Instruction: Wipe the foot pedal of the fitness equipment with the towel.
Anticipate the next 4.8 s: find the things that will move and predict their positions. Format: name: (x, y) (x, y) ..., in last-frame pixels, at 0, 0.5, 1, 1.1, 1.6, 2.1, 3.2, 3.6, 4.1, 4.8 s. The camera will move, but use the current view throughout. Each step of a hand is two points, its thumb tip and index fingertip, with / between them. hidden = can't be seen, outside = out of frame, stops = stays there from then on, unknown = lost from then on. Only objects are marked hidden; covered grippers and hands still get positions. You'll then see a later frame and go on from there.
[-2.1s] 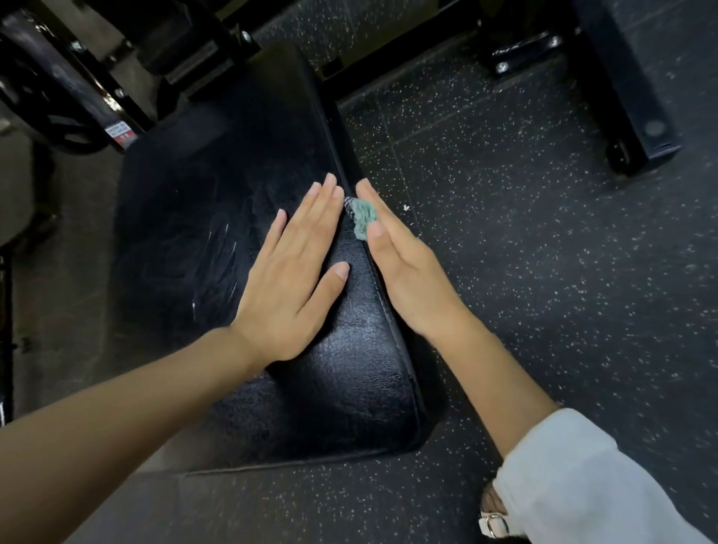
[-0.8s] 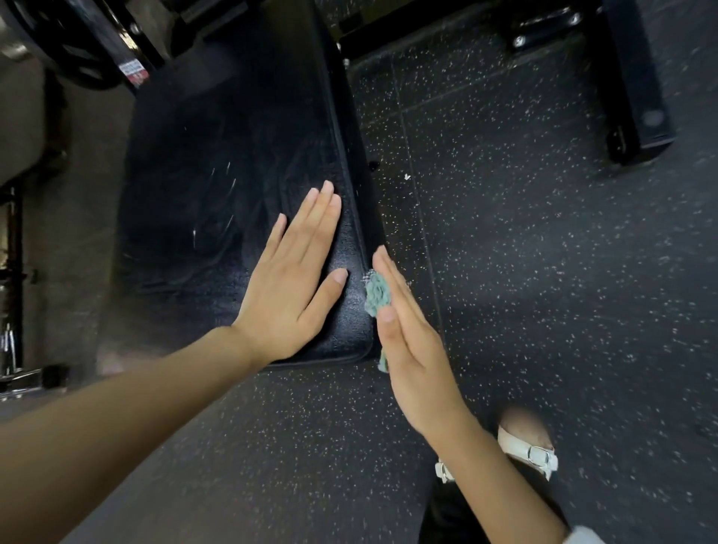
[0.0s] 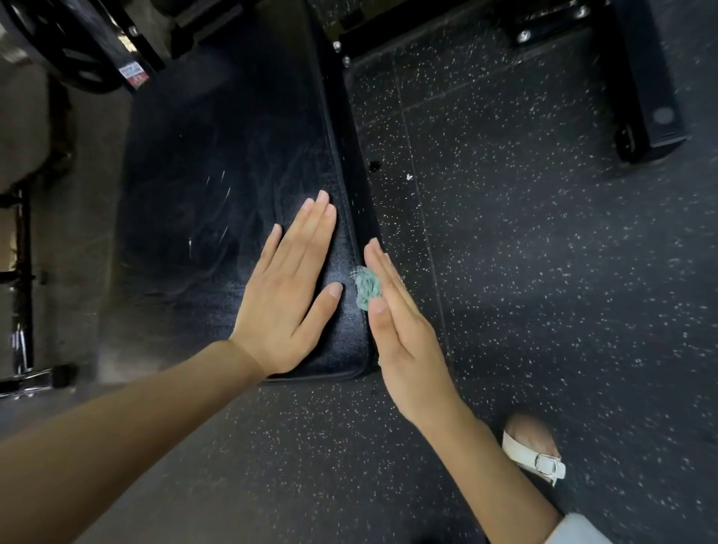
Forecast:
green mesh towel: (367, 288) (349, 174) (357, 224) (350, 197) (338, 136) (337, 153) (353, 237) (365, 283) (331, 319) (336, 318)
left hand: (337, 275)/(329, 208) (330, 226)/(311, 159) (327, 211)/(311, 141) (327, 211)/(311, 141) (325, 205)/(311, 137) (324, 204)/(313, 135) (321, 202)/(310, 140) (336, 271)/(349, 202) (335, 282)/(360, 220) (304, 324)/(346, 281)
right hand: (371, 295)/(370, 245) (352, 179)/(351, 147) (362, 224)/(357, 183) (353, 199)/(354, 158) (343, 142)/(341, 108) (343, 153)/(341, 115) (359, 246)/(356, 200) (370, 295)/(373, 246) (340, 336)/(371, 287) (334, 333)/(368, 299)

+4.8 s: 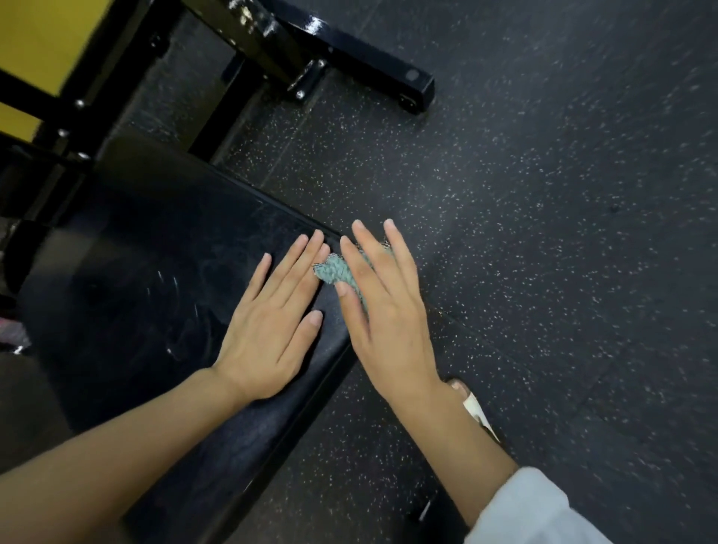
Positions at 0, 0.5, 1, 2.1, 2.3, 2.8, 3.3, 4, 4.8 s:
green mesh towel: (337, 270) (326, 301) (317, 348) (327, 335) (349, 301) (331, 343) (359, 285) (323, 354) (271, 437)
left hand: (319, 302)/(321, 245) (309, 295)/(323, 238) (311, 292)/(325, 234) (306, 297)/(325, 237) (308, 295)/(326, 235) (312, 294)/(325, 233) (305, 289)/(324, 232) (312, 302)/(327, 240) (281, 388)/(309, 331)
right hand: (345, 278)/(346, 240) (335, 314)/(357, 267) (312, 366)/(357, 327) (335, 354)/(378, 316) (363, 320)/(401, 286) (331, 362)/(376, 321) (372, 307)/(408, 271) (336, 370)/(372, 328) (279, 448)/(319, 404)

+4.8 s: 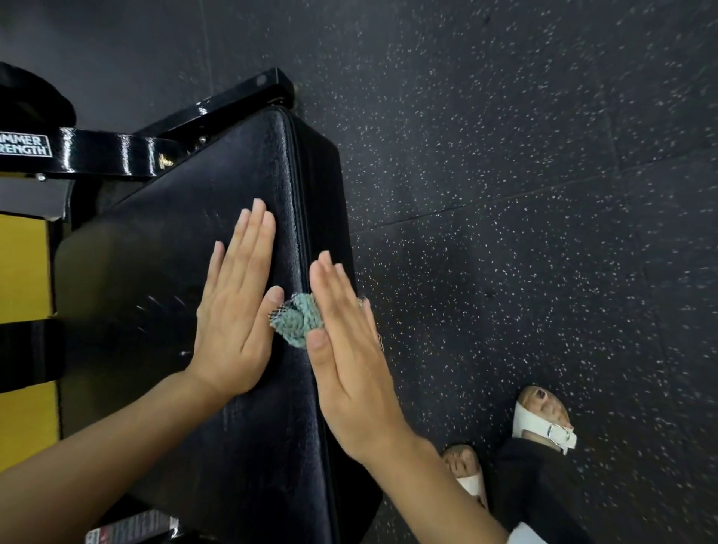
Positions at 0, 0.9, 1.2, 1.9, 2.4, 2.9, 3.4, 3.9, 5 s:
green mesh towel: (298, 319) (299, 368) (298, 299) (303, 391) (297, 313) (311, 447) (302, 372) (314, 482) (312, 538)
left hand: (279, 277)/(265, 215) (280, 284)/(268, 214) (278, 282)/(271, 213) (280, 286)/(272, 216) (276, 338)/(267, 267) (273, 339)/(265, 268) (274, 338)/(264, 267) (271, 338)/(262, 265) (284, 405)/(269, 329)
right hand: (313, 321)/(320, 260) (316, 366)/(322, 302) (317, 291)/(324, 238) (319, 390)/(323, 325) (315, 307)/(319, 251) (325, 450)/(326, 375) (322, 365)/(326, 303) (330, 481)/(328, 409) (328, 536)/(331, 461)

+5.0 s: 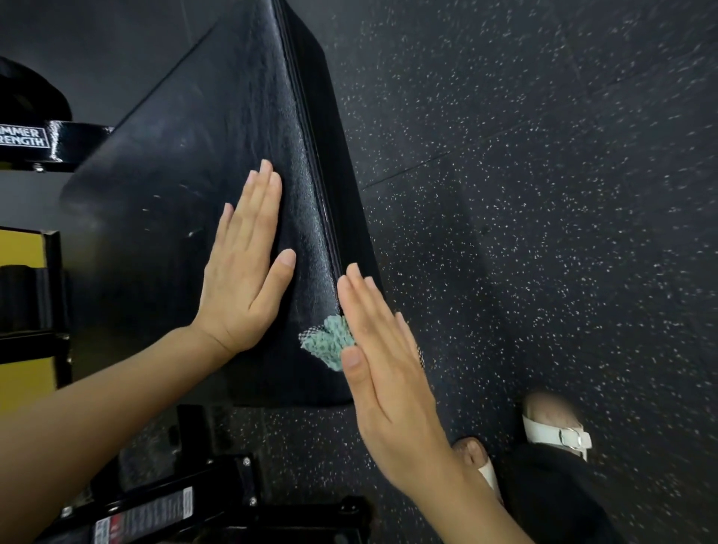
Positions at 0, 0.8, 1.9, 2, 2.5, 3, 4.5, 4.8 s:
green mesh towel: (331, 341) (338, 356) (358, 321) (348, 314) (299, 320) (286, 351) (222, 334) (241, 332)
left hand: (293, 243)/(272, 176) (300, 305)/(281, 236) (267, 322)/(264, 259) (238, 331)/(231, 270) (221, 337)/(204, 278) (309, 326)/(273, 289) (221, 317)/(191, 335) (243, 315)/(208, 355)
right hand: (347, 335)/(342, 270) (354, 354)/(351, 290) (287, 340)/(281, 283) (270, 340)/(268, 287) (241, 357)/(235, 298) (278, 283)/(250, 254) (240, 242)/(217, 243) (241, 260)/(211, 264)

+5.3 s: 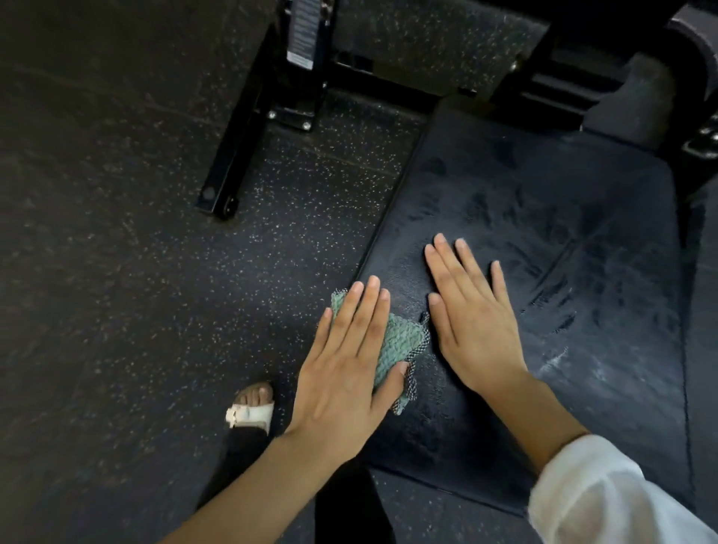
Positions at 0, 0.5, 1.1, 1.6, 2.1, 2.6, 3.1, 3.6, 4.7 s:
green mesh towel: (393, 342) (372, 354) (345, 374) (348, 369) (310, 390) (337, 335) (303, 388) (341, 347) (324, 360)
left hand: (398, 356)/(379, 293) (381, 369)/(349, 308) (331, 382)/(329, 327) (357, 387)/(344, 322) (311, 401)/(299, 338) (332, 340)/(323, 286) (298, 399)/(307, 341) (337, 335)/(333, 281) (323, 358)/(321, 306)
right hand: (438, 291)/(433, 247) (434, 284)/(428, 240) (403, 313)/(405, 265) (398, 315)/(402, 266) (380, 349)/(379, 296) (381, 348)/(381, 295) stops

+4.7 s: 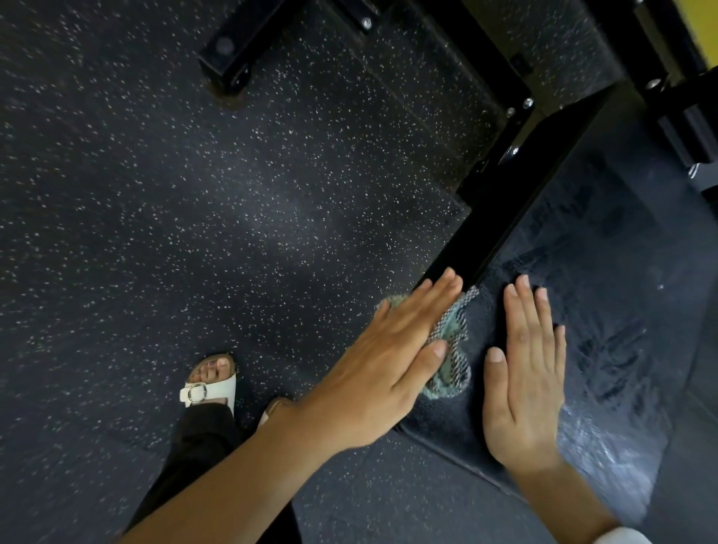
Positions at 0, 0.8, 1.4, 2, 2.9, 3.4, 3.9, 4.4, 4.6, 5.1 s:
green mesh towel: (449, 342) (480, 296) (478, 299) (495, 275) (509, 238) (494, 257) (520, 220) (509, 236) (523, 216) (503, 220)
left hand: (447, 339)/(460, 277) (472, 285)/(482, 232) (469, 285)/(480, 232) (491, 273)/(504, 213) (502, 230)/(512, 184) (491, 251)/(499, 204) (513, 209)/(522, 167) (502, 233)/(512, 186) (518, 203)/(529, 165) (496, 212)/(512, 179)
right hand: (500, 341)/(513, 284) (501, 341)/(513, 284) (500, 338)/(511, 281) (526, 288)/(538, 232) (530, 275)/(540, 218) (532, 276)/(539, 221) (547, 260)/(545, 208) stops

